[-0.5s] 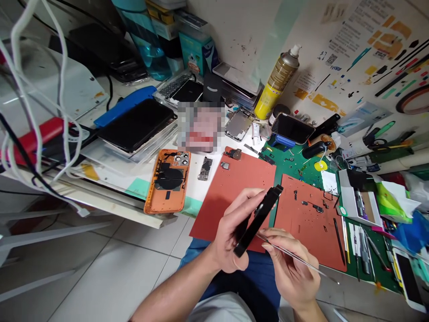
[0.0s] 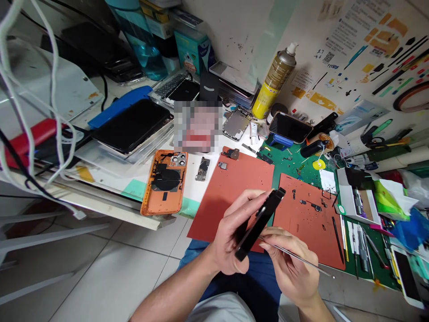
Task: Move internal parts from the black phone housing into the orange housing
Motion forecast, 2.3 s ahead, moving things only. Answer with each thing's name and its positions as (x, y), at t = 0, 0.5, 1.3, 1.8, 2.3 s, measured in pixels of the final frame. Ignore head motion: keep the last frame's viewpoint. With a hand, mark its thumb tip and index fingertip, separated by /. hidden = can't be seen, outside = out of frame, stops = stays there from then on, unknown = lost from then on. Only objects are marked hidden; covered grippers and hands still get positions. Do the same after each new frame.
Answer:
black phone housing: hidden (221, 198) (209, 202) (210, 200) (216, 208)
metal tweezers: (296, 257) (310, 240) (290, 192) (292, 191) hidden
right hand: (265, 243)/(260, 244) (279, 223)/(276, 223) (276, 188)/(270, 187) (278, 189)/(274, 186) (282, 218)/(265, 210)

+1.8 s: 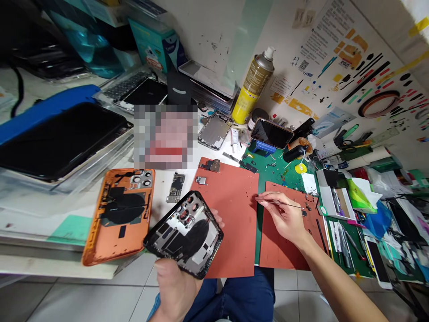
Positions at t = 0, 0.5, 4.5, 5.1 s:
black phone housing: (184, 235) (192, 248) outside outside
orange phone housing: (121, 215) (121, 215) (233, 234) (231, 233)
left hand: (153, 266)/(186, 200) (142, 233)/(209, 209) unknown
right hand: (265, 203)/(260, 200) (271, 231)/(252, 226) (250, 261)/(268, 241) (248, 260)/(261, 236)

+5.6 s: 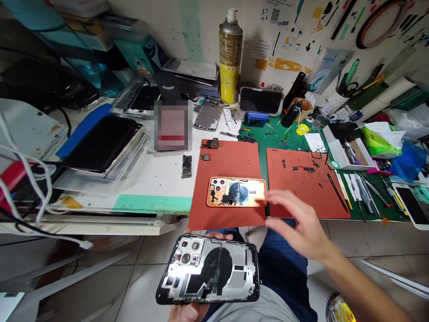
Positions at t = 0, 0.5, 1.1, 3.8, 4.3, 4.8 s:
black phone housing: (209, 270) (235, 265) (280, 245) (141, 189) stops
white glue tube: (228, 117) (228, 117) (228, 117) (228, 117) (228, 117) (221, 110)
left hand: (190, 297)/(205, 241) (226, 317)/(213, 226) (264, 272)/(263, 225) unknown
right hand: (263, 229)/(263, 201) (269, 284)/(264, 240) (304, 260)/(299, 225) (329, 179)/(323, 186) (222, 129)/(228, 125) (224, 118)/(228, 117)

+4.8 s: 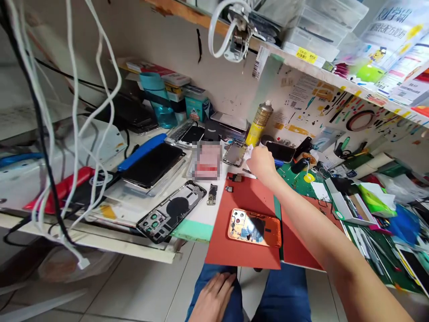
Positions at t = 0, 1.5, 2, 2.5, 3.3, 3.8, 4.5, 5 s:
white glue tube: (249, 153) hidden hidden (323, 276) (283, 233) (279, 231) stops
small white glue cap: hidden (306, 288) (281, 194) stops
left hand: (231, 289)/(238, 277) (317, 300)/(309, 292) (279, 193)/(273, 198) (274, 197)/(268, 199) (250, 239)/(256, 219) (253, 238)/(254, 220) stops

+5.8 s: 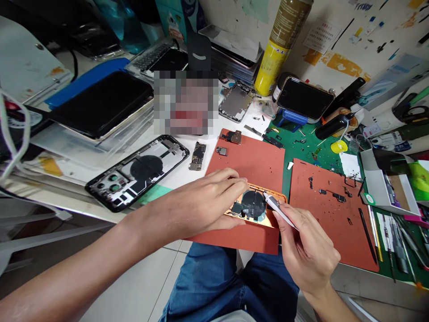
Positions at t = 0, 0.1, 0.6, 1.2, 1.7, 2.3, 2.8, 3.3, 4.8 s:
white glue tube: (280, 211) (280, 211) (283, 211) (312, 241) (205, 269) (230, 263) (246, 278) (248, 278) (255, 294)
small white glue cap: (290, 165) (290, 165) (290, 165) (290, 165) (290, 165) (294, 227) (273, 283) (268, 277) (267, 292)
left hand: (244, 219)/(253, 195) (244, 220)/(252, 195) (244, 218)/(253, 195) (250, 235)/(260, 212) (220, 266)/(216, 257) (225, 266)/(236, 263) (236, 276)/(251, 277) (241, 278)/(254, 279) (242, 293)/(256, 274)
right hand: (281, 217)/(277, 207) (281, 217)/(277, 207) (283, 217)/(279, 208) (321, 248)/(318, 239) (296, 184)/(293, 182) (294, 229)/(280, 222) (285, 285)/(275, 276) (281, 280)/(273, 271) (274, 292)/(271, 311)

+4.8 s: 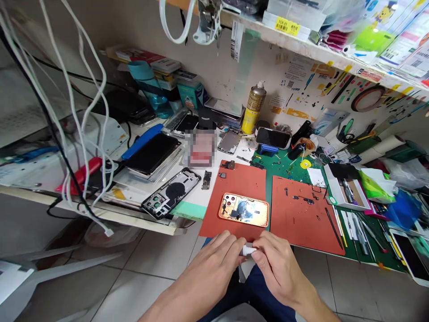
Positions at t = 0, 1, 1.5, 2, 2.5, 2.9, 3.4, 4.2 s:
white glue tube: (245, 250) (236, 135) stops
left hand: (239, 255)/(247, 246) (242, 224)/(244, 205) (247, 217)/(247, 201) stops
right hand: (256, 248)/(256, 263) (233, 140)/(237, 145) (259, 214)/(254, 206) (255, 218)/(249, 212) (255, 215)/(250, 209) (255, 215)/(251, 209) (260, 202)/(255, 195) (259, 201)/(254, 199)

